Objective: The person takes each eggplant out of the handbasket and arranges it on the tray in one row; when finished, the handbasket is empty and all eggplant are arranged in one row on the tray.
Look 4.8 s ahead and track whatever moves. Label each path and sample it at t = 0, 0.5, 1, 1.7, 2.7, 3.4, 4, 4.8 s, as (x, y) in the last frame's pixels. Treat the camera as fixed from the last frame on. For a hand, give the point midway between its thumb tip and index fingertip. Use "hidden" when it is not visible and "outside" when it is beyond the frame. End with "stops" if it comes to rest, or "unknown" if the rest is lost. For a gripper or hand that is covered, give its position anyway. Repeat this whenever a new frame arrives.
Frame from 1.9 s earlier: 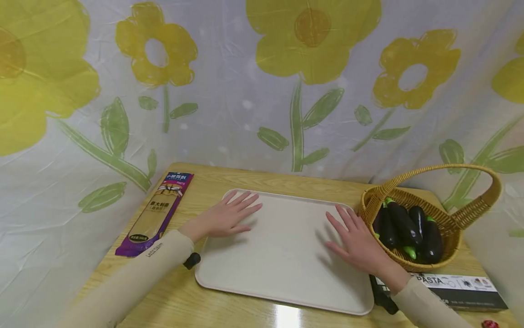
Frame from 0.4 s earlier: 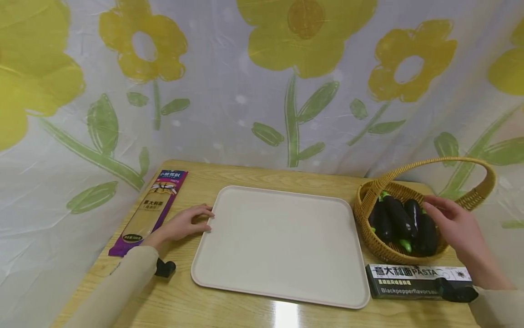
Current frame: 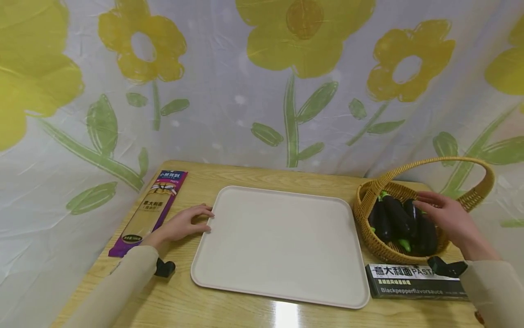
dark purple eggplant with green stem: (397, 216) (397, 216) (397, 216) (394, 215) (402, 217) (400, 234) (352, 257) (251, 235)
right hand: (404, 196) (391, 203) (388, 210) (383, 211) (387, 208) (387, 227) (341, 247) (240, 230)

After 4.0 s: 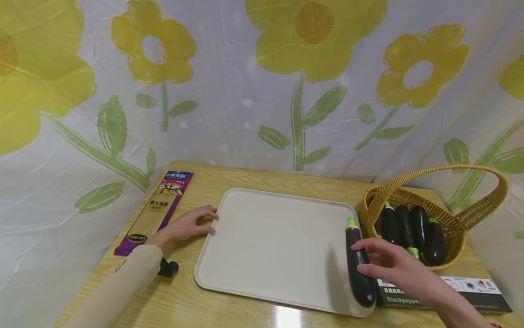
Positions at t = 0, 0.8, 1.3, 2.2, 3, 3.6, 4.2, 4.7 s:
dark purple eggplant with green stem: (359, 264) (255, 238) (245, 228) stops
right hand: (347, 253) (245, 232) (236, 220) (235, 221) (256, 232) (309, 249) (356, 232) (402, 198)

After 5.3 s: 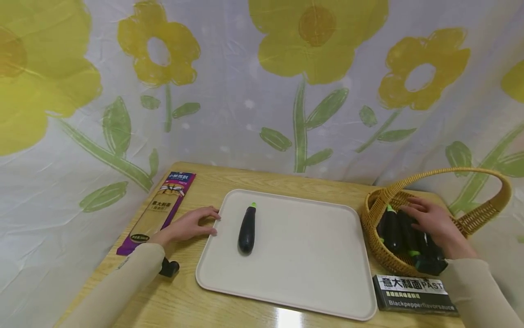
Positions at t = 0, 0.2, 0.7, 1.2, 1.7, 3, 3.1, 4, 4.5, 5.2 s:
dark purple eggplant with green stem: (392, 230) (392, 230) (392, 230) (392, 230) (389, 230) (388, 230) (389, 229) (408, 217) (403, 239) (381, 248)
right hand: (395, 199) (392, 201) (387, 212) (383, 213) (381, 219) (378, 223) (379, 224) (395, 213) (393, 237) (373, 245)

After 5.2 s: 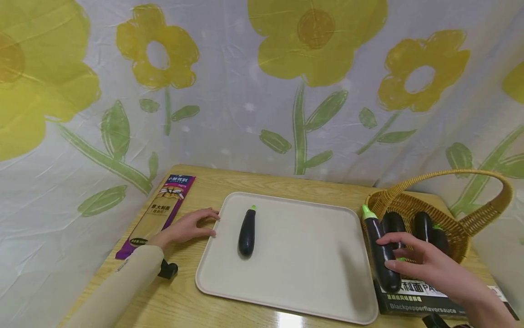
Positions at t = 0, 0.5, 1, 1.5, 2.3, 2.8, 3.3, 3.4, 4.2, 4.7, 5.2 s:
dark purple eggplant with green stem: (382, 251) (317, 248) (273, 235) (264, 232) (259, 233) stops
right hand: (374, 248) (307, 244) (263, 234) (254, 230) (254, 230) (277, 240) (316, 251) (325, 249) (403, 208) (387, 219) (382, 221)

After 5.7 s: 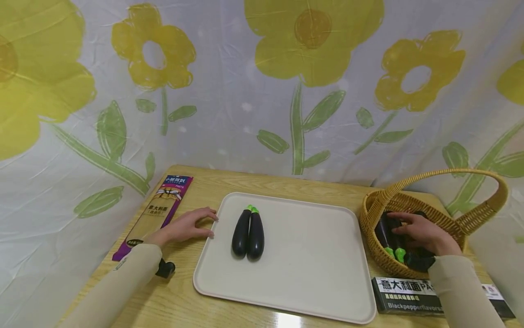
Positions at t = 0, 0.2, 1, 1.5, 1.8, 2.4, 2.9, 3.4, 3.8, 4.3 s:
dark purple eggplant with green stem: (396, 235) (396, 235) (404, 226) (409, 242) (396, 250) (310, 259) (284, 242) (274, 233) (270, 231) (270, 231)
right hand: (380, 222) (380, 223) (392, 213) (399, 226) (386, 231) (300, 244) (273, 232) (264, 222) stops

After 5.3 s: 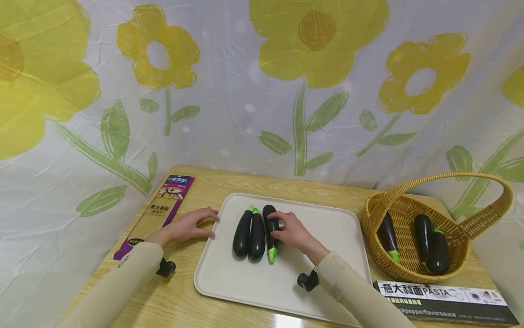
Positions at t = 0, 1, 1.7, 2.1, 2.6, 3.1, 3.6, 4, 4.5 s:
right hand: (264, 226) (278, 245) (329, 262) (382, 232) (401, 207) (392, 204) (388, 212) (381, 216) (379, 219)

